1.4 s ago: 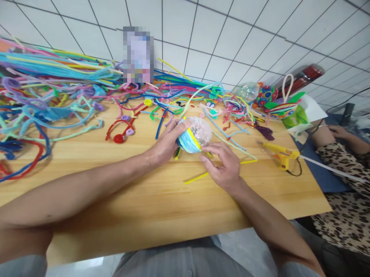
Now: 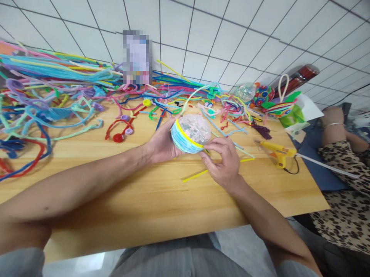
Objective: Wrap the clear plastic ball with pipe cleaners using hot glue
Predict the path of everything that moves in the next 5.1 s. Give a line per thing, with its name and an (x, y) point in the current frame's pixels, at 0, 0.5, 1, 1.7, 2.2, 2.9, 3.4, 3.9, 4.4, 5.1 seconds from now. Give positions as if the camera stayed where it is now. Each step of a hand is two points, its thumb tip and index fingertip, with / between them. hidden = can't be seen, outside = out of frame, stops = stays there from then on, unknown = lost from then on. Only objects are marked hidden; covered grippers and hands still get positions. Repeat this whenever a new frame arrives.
clear plastic ball wrapped with blue and yellow pipe cleaners: (191, 134) (195, 141) (196, 150) (195, 149) (198, 149) (198, 151) (199, 152) (195, 149) (195, 145) (196, 145)
yellow hot glue gun: (280, 151) (280, 151) (280, 151) (280, 151) (280, 151) (280, 151) (280, 151) (264, 136) (235, 152) (234, 154)
left hand: (181, 114)/(197, 123) (200, 149)/(195, 125) (203, 168)/(198, 130) (199, 161)/(200, 136) (202, 161)/(208, 137) (202, 163)/(208, 140) (199, 163)/(207, 140) (198, 159)/(203, 137) (198, 159)/(203, 133) (199, 162)/(205, 133)
right hand: (202, 151)/(203, 147) (215, 154)/(219, 135) (205, 150)/(209, 134) (194, 164)/(203, 137) (203, 155)/(205, 139) (202, 158)/(205, 142) unknown

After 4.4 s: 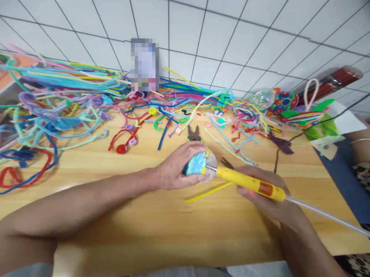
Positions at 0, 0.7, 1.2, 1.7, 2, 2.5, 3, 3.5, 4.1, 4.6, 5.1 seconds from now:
right hand: (234, 185)/(233, 177) (234, 188)/(232, 186) (233, 186)/(232, 185) (233, 185)/(232, 181) (234, 186)/(235, 187) (233, 184)/(234, 184) (235, 184)/(237, 187) (234, 184)/(234, 185) (234, 183)/(234, 185) (235, 185)/(236, 187) (234, 186)/(238, 191)

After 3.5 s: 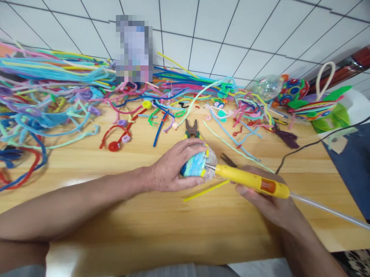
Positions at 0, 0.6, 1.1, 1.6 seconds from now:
right hand: (235, 184)/(235, 184) (235, 183)/(235, 184) (236, 185)/(237, 187) (235, 186)/(240, 191)

